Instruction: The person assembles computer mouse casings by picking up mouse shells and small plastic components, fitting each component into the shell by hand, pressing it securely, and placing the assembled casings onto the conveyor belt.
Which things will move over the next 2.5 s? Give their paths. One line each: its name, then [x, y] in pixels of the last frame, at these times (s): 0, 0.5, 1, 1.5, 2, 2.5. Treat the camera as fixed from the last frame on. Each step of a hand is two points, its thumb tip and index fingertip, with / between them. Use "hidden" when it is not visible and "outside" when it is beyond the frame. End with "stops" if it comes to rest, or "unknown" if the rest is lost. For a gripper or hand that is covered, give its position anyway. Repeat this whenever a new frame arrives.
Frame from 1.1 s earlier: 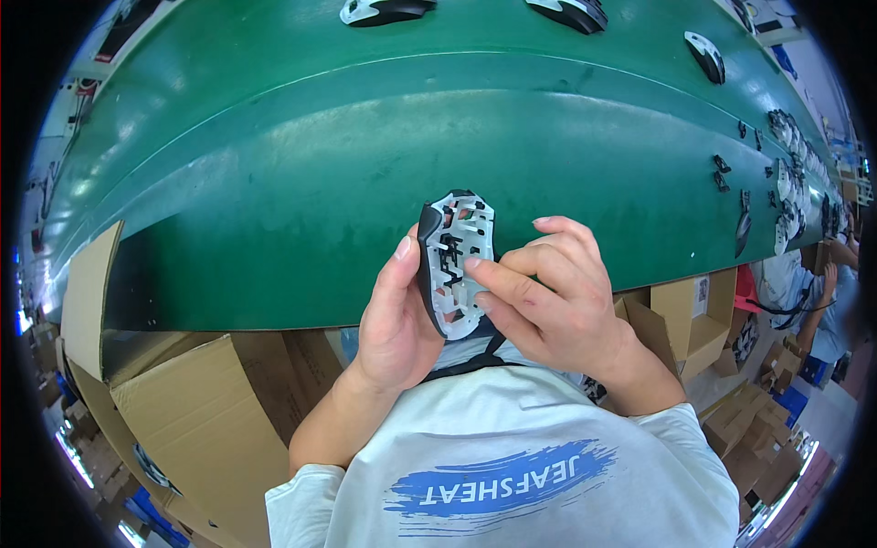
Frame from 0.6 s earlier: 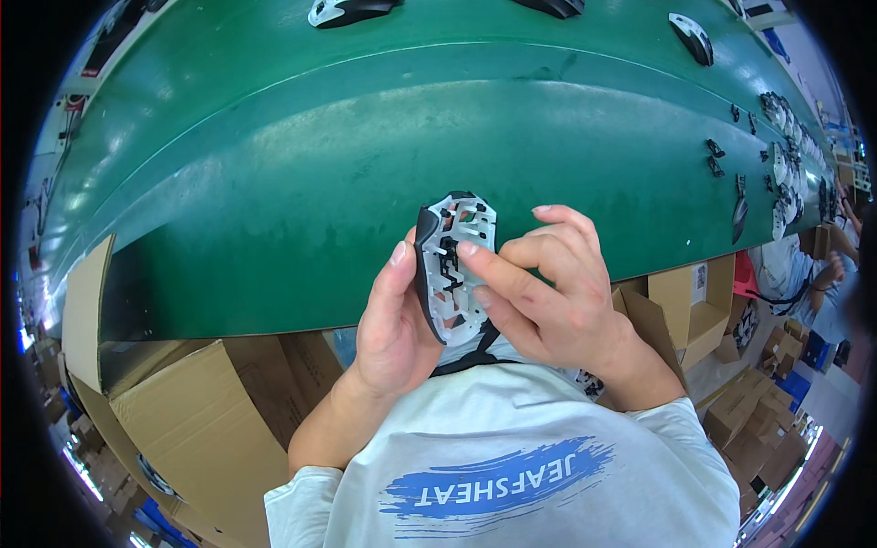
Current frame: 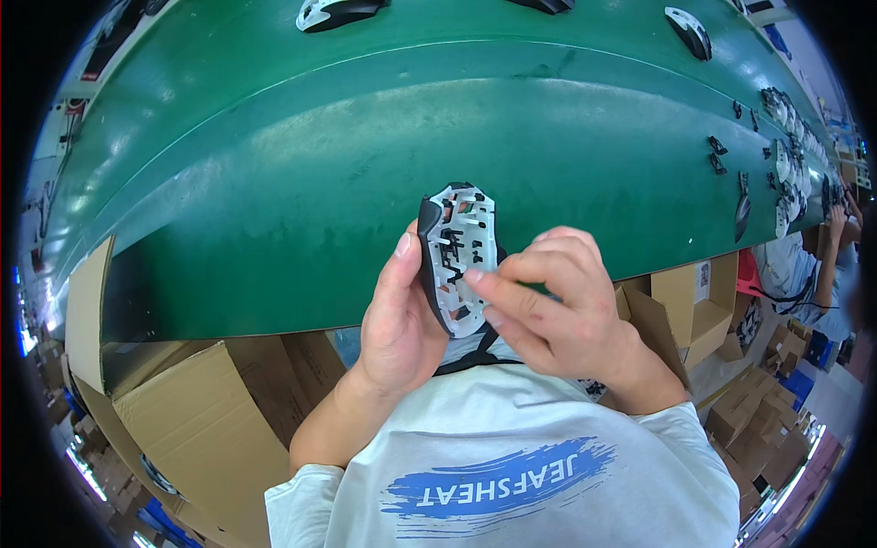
black and white mouse shell: [458, 259] [455, 253] [433, 223] [407, 248] [84, 442] [71, 403]
left hand: [389, 237]/[456, 208] [418, 257]/[437, 188] [378, 234]/[408, 172] [309, 220]/[403, 171] unknown
right hand: [495, 303]/[475, 277] [484, 314]/[454, 292] [461, 290]/[443, 264] [716, 169]/[727, 154] [692, 158]/[696, 135] [655, 134]/[652, 121]

